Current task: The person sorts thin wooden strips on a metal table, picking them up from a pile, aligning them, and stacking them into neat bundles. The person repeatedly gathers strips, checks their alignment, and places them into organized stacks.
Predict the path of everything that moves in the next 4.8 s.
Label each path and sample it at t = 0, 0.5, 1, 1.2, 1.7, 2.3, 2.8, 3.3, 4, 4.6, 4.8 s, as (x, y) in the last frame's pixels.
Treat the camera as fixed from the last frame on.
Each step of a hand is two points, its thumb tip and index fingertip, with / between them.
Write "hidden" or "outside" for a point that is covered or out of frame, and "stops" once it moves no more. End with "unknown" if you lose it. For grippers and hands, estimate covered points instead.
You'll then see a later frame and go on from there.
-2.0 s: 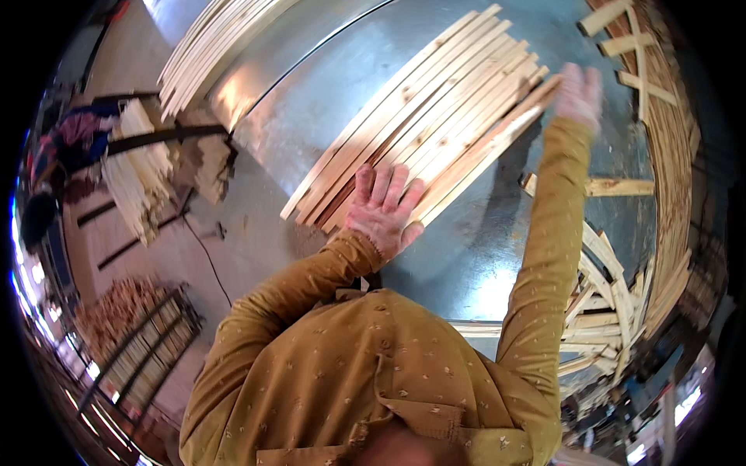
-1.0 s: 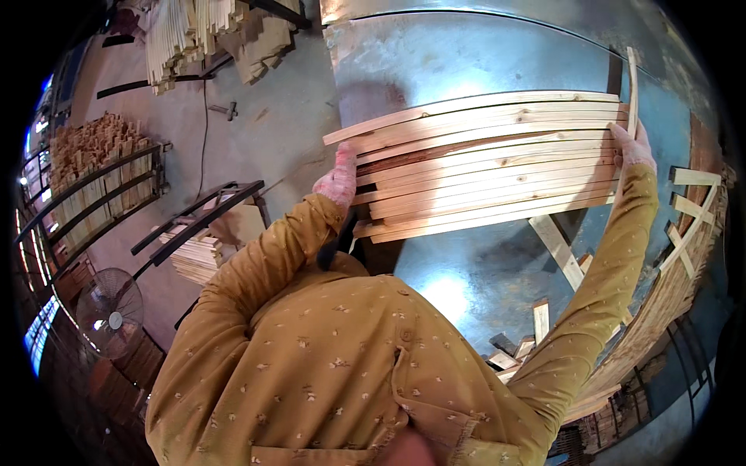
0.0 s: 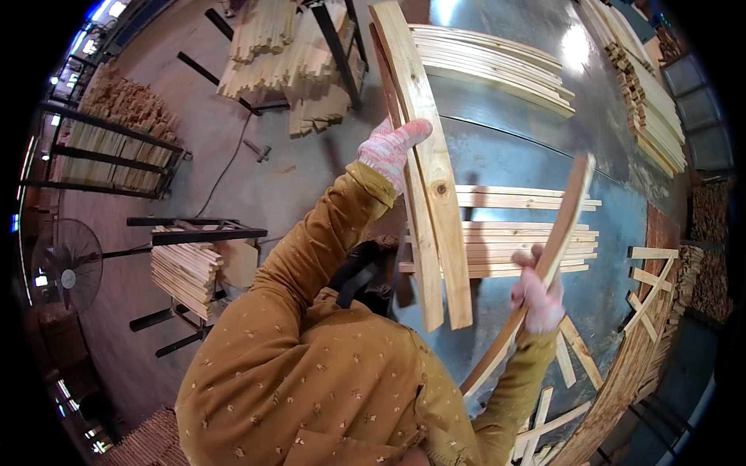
wide bundle of knotty wooden strips: (507, 236) (507, 236) (507, 236) (507, 236) (507, 236) (507, 236) (507, 236) (507, 236) (527, 226) (528, 221) (523, 218)
bundle of pale curved strips: (495, 64) (495, 64) (495, 64) (495, 64) (495, 64) (495, 64) (495, 64) (495, 64) (495, 64) (503, 39) (510, 28)
curved wooden strip: (539, 285) (247, 197) (205, 269) hidden hidden hidden hidden hidden hidden hidden hidden
pair of wooden strips: (422, 169) (255, 204) (204, 193) (187, 195) (224, 196) (551, 219) (518, 83) (524, 64) (524, 64) hidden hidden
pale wooden strip: hidden hidden hidden hidden hidden (514, 191) (514, 191) (514, 191) (512, 98) (507, 60) (512, 41)
left hand: (424, 125)/(427, 116) (268, 246)/(247, 217) (195, 266)/(200, 273) (193, 257)/(191, 263) (279, 209)/(290, 180) (411, 251)/(453, 210) (457, 97)/(468, 81) (480, 105)/(492, 85) (469, 105)/(485, 96) (464, 41)/(469, 20) (482, 34)/(480, 12)
right hand: (520, 275)/(534, 245) (291, 234)/(302, 194) (224, 218)/(243, 188) (211, 219)/(226, 200) (267, 181)/(280, 160) (426, 226)/(440, 204) (474, 267)/(493, 294) (475, 263)/(490, 295) (475, 257)/(496, 287) (477, 240)/(497, 275) (476, 239)/(494, 275)

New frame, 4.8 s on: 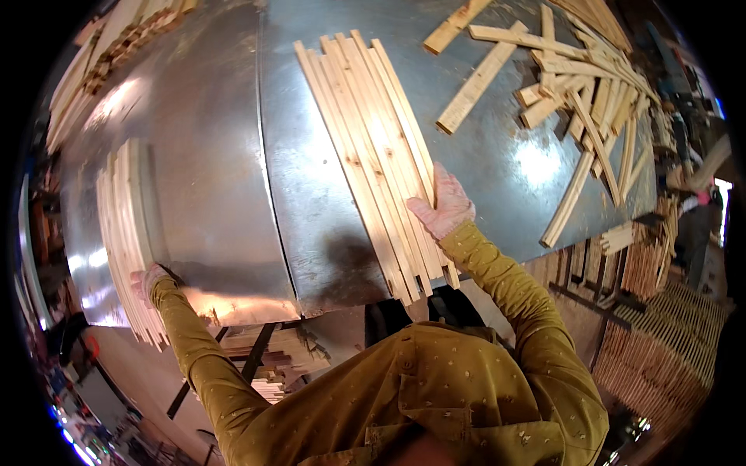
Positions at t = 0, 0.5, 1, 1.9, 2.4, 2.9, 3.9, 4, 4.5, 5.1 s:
wide bundle of knotty wooden strips: (375, 157) (315, 169) (332, 152) stops
narrow bundle of wooden strips: hidden hidden (479, 32) (431, 105) (425, 104) (410, 94) (394, 116) (415, 110) (415, 110) (409, 121)
thin curved wooden strip: hidden hidden (570, 138) (526, 47) (445, 92) (425, 84) (412, 109) hidden hidden hidden
pale wooden strip: hidden hidden hidden (484, 42) (462, 57) (401, 99) (386, 119) hidden hidden hidden
long curved wooden strip: hidden hidden hidden hidden (511, 42) (475, 5) outside outside (546, 127) (554, 91)
slim wooden strip: hidden hidden hidden hidden (544, 22) (565, 14) (606, 4) (611, 28) (540, 30) outside
flat wooden strip: hidden hidden hidden hidden hidden hidden hidden hidden (539, 204) (526, 167)
knotty wooden strip: hidden hidden hidden hidden hidden hidden hidden (593, 113) (572, 78) (588, 120)
left hand: (152, 257)/(130, 271) (300, 212)/(268, 192) (442, 48)/(420, 18) (476, 127)/(474, 125) (495, 146)/(471, 136) (482, 168)/(447, 157) (453, 195)/(411, 189) (473, 173)/(433, 165) (505, 150)/(475, 135) (455, 185)/(415, 188)
right hand: (412, 203)/(441, 165) (412, 226)/(411, 185) (594, 177)/(604, 171) (516, 37)/(519, 26) (482, 79)/(483, 77) (502, 26)/(491, 10) unknown

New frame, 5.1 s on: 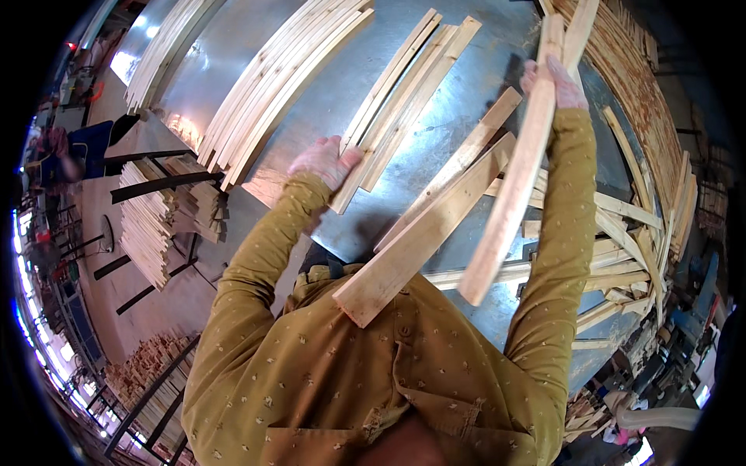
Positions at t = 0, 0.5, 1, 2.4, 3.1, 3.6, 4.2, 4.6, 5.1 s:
narrow bundle of wooden strips: (390, 99) (406, 86) (419, 98) (379, 80) (386, 67) (365, 82) (386, 109) (340, 104) (306, 76)
long curved wooden strip: (527, 157) (500, 192) (508, 144) (440, 143) (330, 78) (229, 46) (211, 69) (211, 69) (230, 47)
slim wooden strip: (576, 41) (521, 71) (568, 45) (510, 92) (447, 109) (380, 88) (398, 113) (345, 103) hidden
knotty wooden strip: (422, 103) (422, 103) (422, 103) (407, 74) hidden hidden hidden hidden hidden
left hand: (358, 155)/(336, 137) (387, 169)/(356, 124) (386, 176)/(358, 125) (337, 158)/(316, 123) (316, 132)/(327, 124) (202, 107)/(198, 101) (343, 178)/(337, 148) (267, 148)/(256, 124) (209, 98)/(207, 91)
right hand: (549, 54)/(536, 60) (503, 108)/(501, 122) (540, 41)/(530, 48) (491, 83)/(477, 88) (382, 167)/(406, 162) (331, 126)/(396, 109) (396, 148)/(388, 137) (309, 147)/(368, 136) (276, 129)/(324, 103)

